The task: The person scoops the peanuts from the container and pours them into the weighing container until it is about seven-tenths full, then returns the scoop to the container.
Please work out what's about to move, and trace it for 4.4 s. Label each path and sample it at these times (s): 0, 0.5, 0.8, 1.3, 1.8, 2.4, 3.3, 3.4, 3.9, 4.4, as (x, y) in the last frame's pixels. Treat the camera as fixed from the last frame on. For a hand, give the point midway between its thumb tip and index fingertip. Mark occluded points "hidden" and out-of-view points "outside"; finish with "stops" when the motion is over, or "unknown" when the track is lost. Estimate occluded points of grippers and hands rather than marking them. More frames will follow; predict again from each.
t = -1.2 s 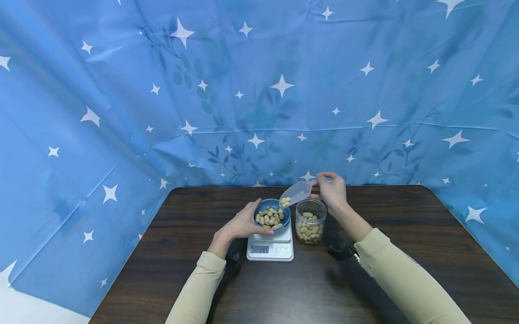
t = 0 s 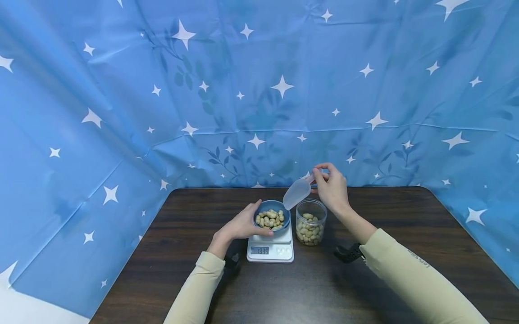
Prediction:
translucent plastic scoop: (299, 191) (305, 191) (310, 190) (316, 190) (318, 195) (316, 199) (309, 211) stops
left hand: (271, 215) (273, 212) (287, 210) (309, 213) (313, 213) stops
right hand: (318, 168) (325, 168) (331, 166) (338, 166) (336, 172) (323, 182) (310, 200) (310, 197) (312, 193) (314, 188)

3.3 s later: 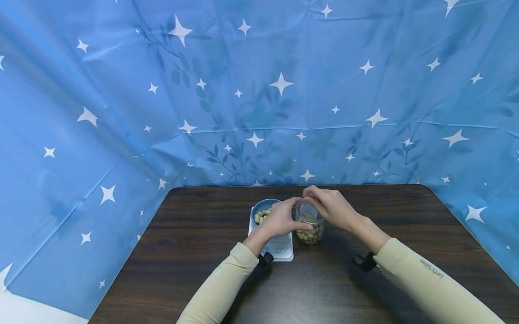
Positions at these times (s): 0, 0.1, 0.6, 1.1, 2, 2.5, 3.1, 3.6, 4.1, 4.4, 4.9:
translucent plastic scoop: (308, 210) (308, 208) (307, 209) (308, 207) (309, 205) (311, 203) (313, 201) (315, 199) (318, 197) (320, 196) (323, 195)
right hand: (310, 199) (309, 196) (311, 192) (313, 187) (317, 182) (325, 180) (331, 178) (337, 177) (342, 176) (345, 175) (348, 177)

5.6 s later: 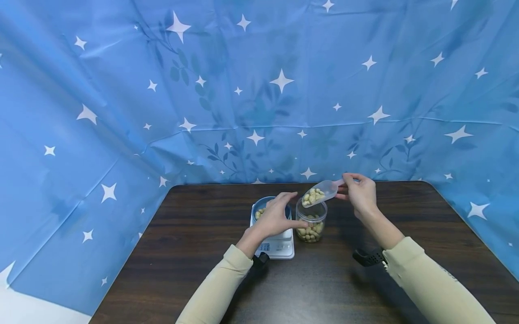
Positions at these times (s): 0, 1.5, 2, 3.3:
translucent plastic scoop: (323, 192) (307, 188) (296, 191) (323, 189)
left hand: (307, 208) (270, 213) stops
right hand: (349, 174) (333, 171) (319, 170) (346, 165)

